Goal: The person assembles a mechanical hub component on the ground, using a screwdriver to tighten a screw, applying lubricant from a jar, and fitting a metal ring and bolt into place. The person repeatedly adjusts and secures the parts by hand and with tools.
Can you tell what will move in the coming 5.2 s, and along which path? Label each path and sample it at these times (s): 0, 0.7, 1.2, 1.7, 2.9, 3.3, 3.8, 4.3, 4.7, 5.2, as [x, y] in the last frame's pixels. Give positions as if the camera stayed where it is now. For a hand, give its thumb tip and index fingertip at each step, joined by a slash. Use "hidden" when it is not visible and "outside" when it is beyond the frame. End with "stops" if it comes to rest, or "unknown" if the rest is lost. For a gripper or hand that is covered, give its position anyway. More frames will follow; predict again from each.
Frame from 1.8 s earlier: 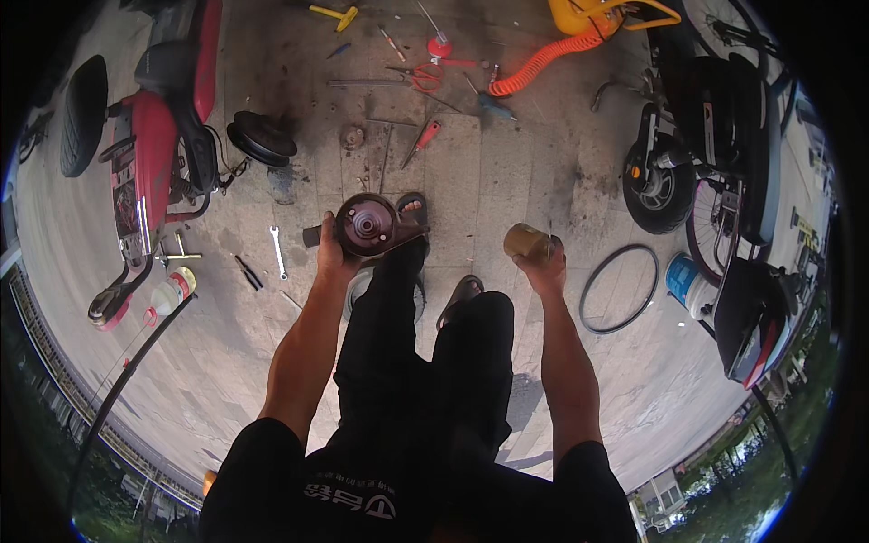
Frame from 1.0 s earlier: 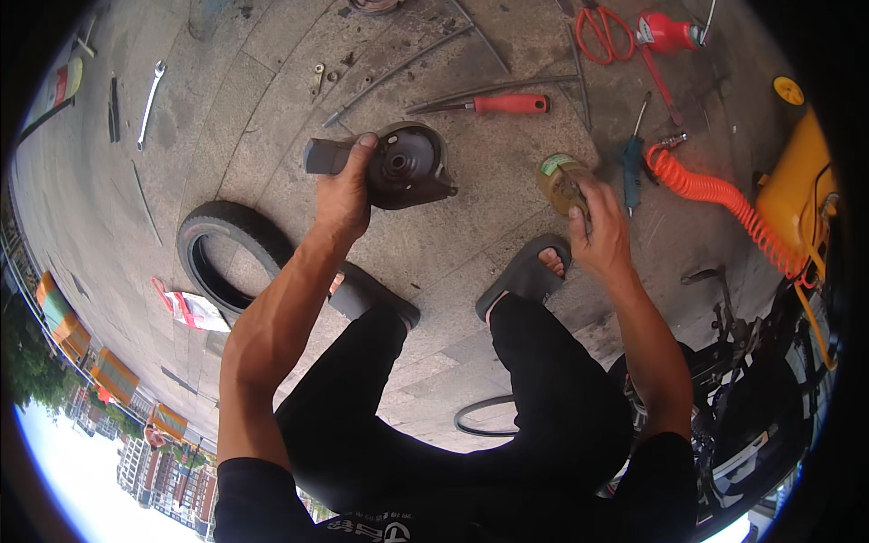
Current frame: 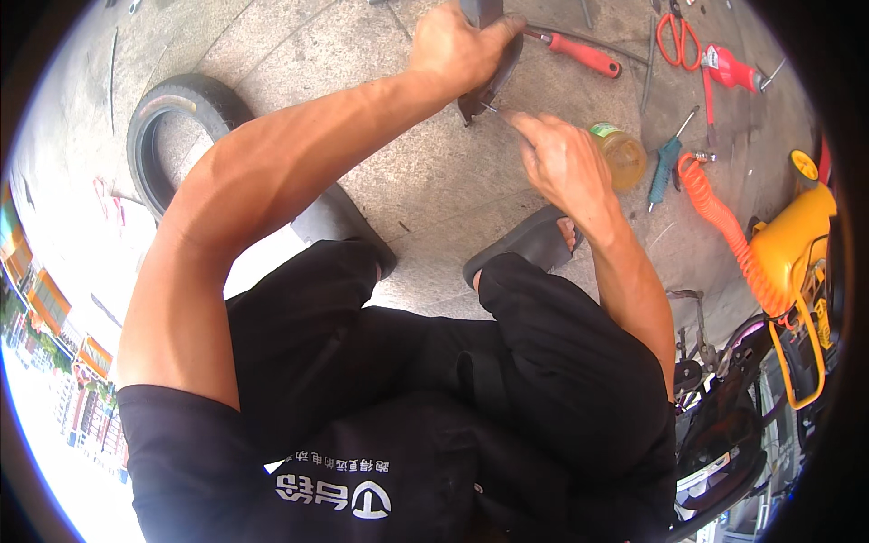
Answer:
round metal drum brake plate: [494, 71] [490, 74] [485, 88] [477, 83] [479, 82] [479, 84] [482, 87] [486, 89] stops
clear-handled screwdriver: [504, 115] [500, 105] [496, 120] [487, 119] [497, 125] [496, 160] stops
left hand: [519, 21]/[479, 38] [514, 13]/[479, 29] [509, 34]/[468, 55] [491, 29]/[449, 57] [493, 27]/[447, 51] [493, 27]/[457, 52] [499, 29]/[461, 54] [505, 31]/[462, 52] [509, 36]/[463, 52] [515, 34]/[472, 42]
right hand: [530, 142]/[515, 120] [532, 120]/[510, 103] [524, 132]/[502, 117] [521, 136]/[499, 117] [514, 131]/[492, 111] [495, 143]/[482, 127] [491, 148]/[477, 137] stops

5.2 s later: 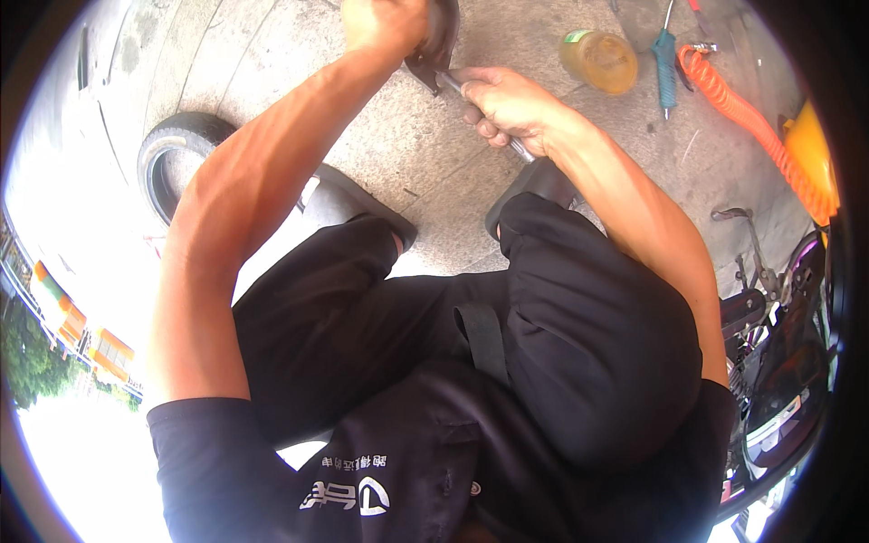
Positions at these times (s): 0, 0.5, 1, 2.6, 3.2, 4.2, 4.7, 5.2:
round metal drum brake plate: [439, 35] [430, 35] [426, 34] outside outside [372, 50] stops
jar of yellow grease: [599, 61] [599, 61] [599, 61] [599, 61] [599, 61] [588, 55] [521, 93] [521, 109]
clear plastic jar lid: [610, 64] [610, 64] [610, 64] [610, 64] [610, 64] [598, 60] [554, 90] [551, 110]
clear-handled screwdriver: [472, 100] [443, 68] [443, 70] outside outside [607, 34] [569, 59] [564, 85]
right hand: [463, 88]/[451, 79] [478, 88]/[458, 68] [475, 83]/[456, 70] [428, 24]/outside [421, 12]/outside [578, 78]/[614, 30] [525, 108]/[535, 62] [546, 147]/[549, 62]

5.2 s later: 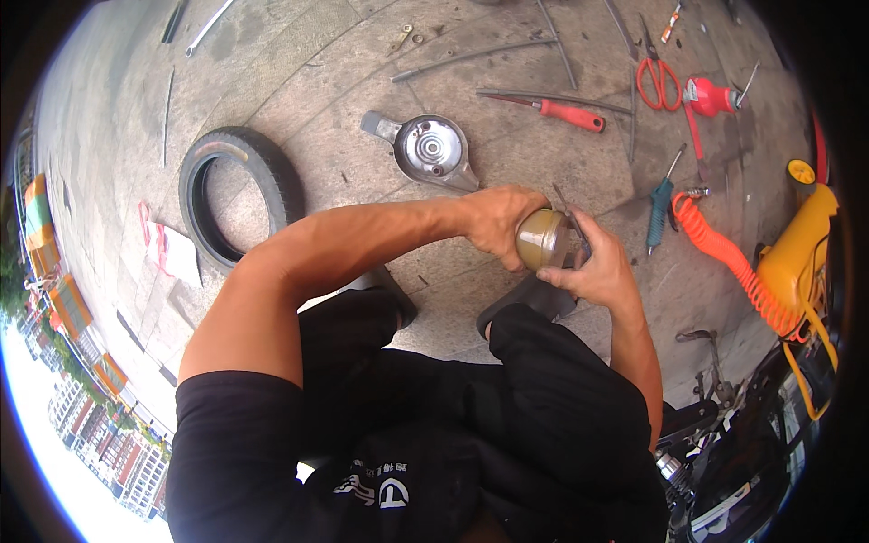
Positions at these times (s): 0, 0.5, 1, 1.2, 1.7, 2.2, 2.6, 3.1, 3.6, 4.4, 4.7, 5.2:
round metal drum brake plate: [430, 148] [430, 148] [430, 148] [430, 148] [430, 148] [436, 147] [455, 150] [478, 159] [481, 162] [524, 177] stops
jar of yellow grease: [538, 238] [575, 226] [609, 201] [618, 216] stops
clear plastic jar lid: [559, 242] [587, 234] [660, 236] [635, 260] [634, 270] stops
clear-handled screwdriver: [574, 224] [592, 225] [665, 246] [638, 280] [664, 279] [676, 284] [650, 256] [648, 245] [652, 249] [581, 243] [570, 246] [564, 245]
left hand: [519, 268]/[546, 214] [548, 250]/[582, 200] [587, 224]/[606, 173] [584, 230]/[608, 184] [381, 142]/[376, 151] [400, 142]/[393, 144] [413, 143]/[419, 140] [432, 147]/[438, 139] [437, 151]/[442, 144] [485, 175]/[488, 158] [485, 178]/[483, 163] [495, 189]/[487, 174]
right hand: [548, 270]/[568, 203] [576, 271]/[603, 200] [632, 247]/[671, 218] [613, 262]/[654, 250] [660, 275]/[677, 258] [677, 274]/[672, 242] [649, 246]/[653, 241] [644, 237]/[648, 237] [659, 242]/[657, 243] [568, 250]/[576, 239] [562, 258]/[571, 244] [552, 257]/[563, 244]

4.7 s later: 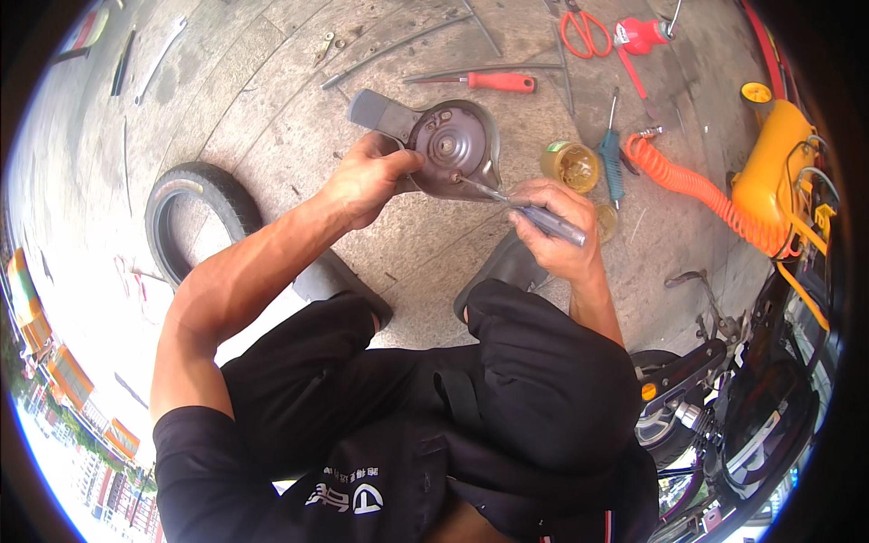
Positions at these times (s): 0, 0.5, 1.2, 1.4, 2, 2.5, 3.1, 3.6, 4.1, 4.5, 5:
round metal drum brake plate: [452, 147] [456, 149] [455, 138] [445, 137] [398, 145] [370, 147] [377, 153] [383, 161] stops
clear-handled screwdriver: [530, 212] [523, 212] [526, 214] [547, 210] [531, 170] [462, 145] stops
left hand: [420, 156]/[418, 145] [431, 164]/[423, 153] [422, 157]/[416, 152] [416, 157]/[412, 149] [372, 156]/[368, 150] [344, 157]/[348, 154] [340, 171]/[345, 172] [322, 113]/[329, 117] [335, 78]/[340, 77] [315, 73]/[331, 74] [319, 72]/[330, 63]
right hand: [514, 217]/[518, 199] [502, 217]/[509, 201] [504, 216]/[510, 205] [515, 213]/[523, 203] [509, 162]/[519, 151] [498, 156]/[508, 134] [401, 41]/[401, 28] [367, 47]/[377, 36] [364, 42]/[365, 26] [333, 66]/[329, 56] [338, 64]/[340, 63]

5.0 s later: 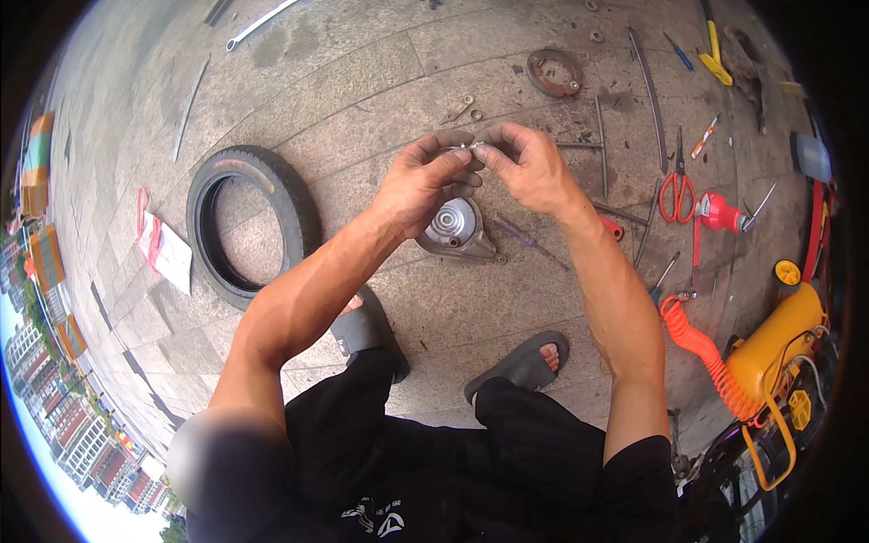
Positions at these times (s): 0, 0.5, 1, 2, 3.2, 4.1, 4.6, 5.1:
clear-handled screwdriver: [525, 239] [525, 239] [525, 239] [674, 337] [648, 330] [626, 320] [614, 309] [625, 312]
small metal cam bolt: [468, 147] [474, 147] [460, 158] [496, 216] [516, 256] [541, 271] [553, 283] [552, 282]
left hand: [462, 153]/[471, 143] [457, 151]/[469, 147] [451, 163]/[451, 155] [485, 214]/[493, 204] [503, 254]/[511, 243] [530, 271]/[532, 264] [541, 277]/[548, 272] [544, 281]/[550, 267]
right hand: [481, 151]/[479, 146] [483, 150]/[479, 143] [517, 199]/[524, 187] [673, 340]/[681, 331] [653, 336]/[657, 330] [645, 351]/[652, 335] [628, 338]/[636, 324] [641, 344]/[649, 332]

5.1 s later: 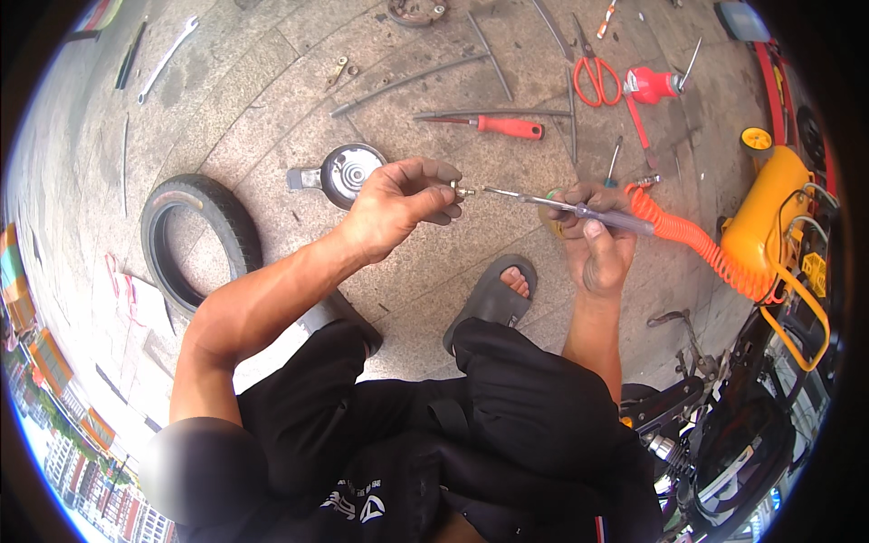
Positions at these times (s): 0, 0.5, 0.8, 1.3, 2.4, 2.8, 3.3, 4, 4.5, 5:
clear-handled screwdriver: [577, 210] [549, 239] [550, 237] [555, 249] [568, 225] [568, 230] [566, 215] [572, 212] [570, 223] [575, 226]
small metal cam bolt: [462, 191] [454, 197] [458, 198] [455, 198] [460, 205] [453, 200] [460, 206] [465, 210] [467, 213] [474, 220]
left hand: [450, 192]/[456, 179] [449, 199]/[453, 187] [449, 203]/[456, 188] [449, 202]/[456, 188] [443, 210]/[452, 192] [437, 202]/[446, 184] [436, 202]/[458, 192] [442, 203]/[463, 198] [446, 202]/[463, 204] [458, 225]/[466, 206]
right hand: [585, 224]/[590, 208] [553, 255]/[554, 245] [555, 251]/[557, 248] [552, 260]/[559, 256] [579, 241]/[584, 224] [579, 247]/[585, 228] [585, 228]/[585, 208] [594, 225]/[595, 203] [590, 236]/[592, 218] [585, 239]/[588, 223]

